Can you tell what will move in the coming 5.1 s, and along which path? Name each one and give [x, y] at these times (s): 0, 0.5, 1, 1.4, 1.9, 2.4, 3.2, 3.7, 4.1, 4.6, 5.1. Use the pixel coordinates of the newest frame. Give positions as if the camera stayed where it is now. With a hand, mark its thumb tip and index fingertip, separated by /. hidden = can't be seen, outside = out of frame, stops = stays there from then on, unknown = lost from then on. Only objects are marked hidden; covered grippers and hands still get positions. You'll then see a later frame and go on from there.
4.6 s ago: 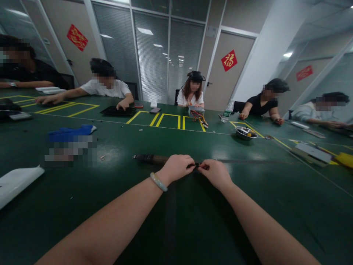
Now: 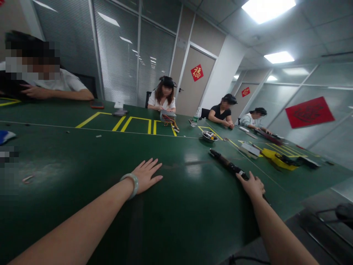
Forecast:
black corded electric screwdriver: [228, 163] [226, 162] [226, 161] [212, 162] [136, 169] [125, 175] [128, 173] stops
right hand: [238, 173]/[250, 171] [236, 171]/[244, 170] [236, 171]/[242, 171] [225, 171]/[229, 168] [164, 174]/[165, 164] [183, 186]/[184, 179] [179, 178]/[179, 179] [173, 175]/[173, 175] [171, 177]/[172, 177] stops

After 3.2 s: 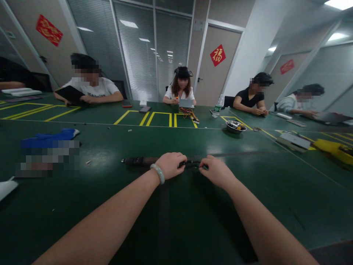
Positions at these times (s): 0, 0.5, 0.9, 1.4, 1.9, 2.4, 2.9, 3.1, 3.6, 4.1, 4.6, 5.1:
black corded electric screwdriver: [153, 161] [155, 162] [155, 162] [154, 161] [154, 162] [155, 161] [156, 162] [155, 161] [232, 158] [266, 164] stops
left hand: [185, 166]/[186, 163] [187, 167]/[186, 164] [187, 166]/[186, 163] [186, 166]/[186, 164] [187, 166]/[186, 164] [186, 166]/[187, 158] [187, 166]/[187, 158] [185, 159]/[188, 150] [181, 155]/[184, 146] unknown
right hand: [201, 169]/[202, 170] [195, 166]/[195, 166] [193, 167]/[194, 168] [194, 167]/[194, 168] [192, 168]/[193, 168] [191, 164]/[190, 164] [191, 164]/[191, 163] [191, 163]/[190, 164] [266, 169]/[264, 171] [274, 170]/[285, 157] [163, 175]/[156, 167] [166, 177]/[161, 164]

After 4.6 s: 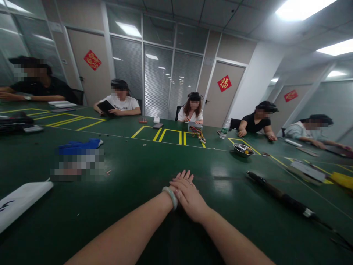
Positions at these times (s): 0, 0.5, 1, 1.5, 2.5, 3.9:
black corded electric screwdriver: [277, 194] [277, 194] [277, 194] [277, 194] [277, 194] [245, 184]
left hand: [191, 192]/[193, 178] [191, 196]/[196, 178] [191, 195]/[196, 178] [194, 196]/[196, 178] [188, 195]/[197, 183] [201, 192]/[201, 171]
right hand: [178, 192]/[171, 183] [181, 195]/[175, 181] [181, 195]/[176, 181] [182, 198]/[178, 182] [185, 198]/[181, 180] [262, 194]/[261, 187]

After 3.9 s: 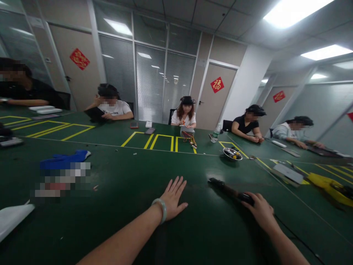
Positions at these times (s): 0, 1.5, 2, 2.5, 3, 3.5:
black corded electric screwdriver: [231, 191] [155, 186] stops
left hand: [187, 205]/[188, 183] [180, 193]/[182, 189] [182, 195]/[183, 192] stops
right hand: [245, 202]/[245, 195] [208, 192]/[205, 183] [202, 197]/[201, 194] [195, 200]/[192, 198] [194, 207]/[193, 207] [188, 196]/[188, 197]

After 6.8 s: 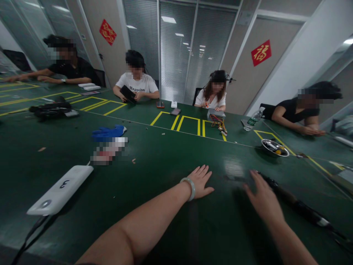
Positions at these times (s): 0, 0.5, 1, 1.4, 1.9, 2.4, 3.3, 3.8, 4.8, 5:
black corded electric screwdriver: [288, 197] [254, 189] [224, 181] [201, 175] [196, 175] [196, 174] [195, 171] [193, 172] stops
left hand: [214, 189]/[212, 172] [215, 190]/[213, 172] [217, 189]/[215, 169] [224, 195]/[230, 177] [218, 190]/[221, 178] [215, 189]/[219, 179] [216, 185]/[220, 183] stops

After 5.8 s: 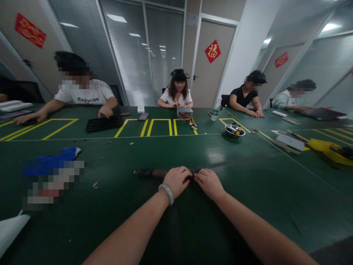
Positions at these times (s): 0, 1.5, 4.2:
black corded electric screwdriver: [163, 174] [163, 173] [252, 162]
right hand: [196, 177]/[195, 176] [198, 178]/[197, 178] [172, 183]/[164, 179]

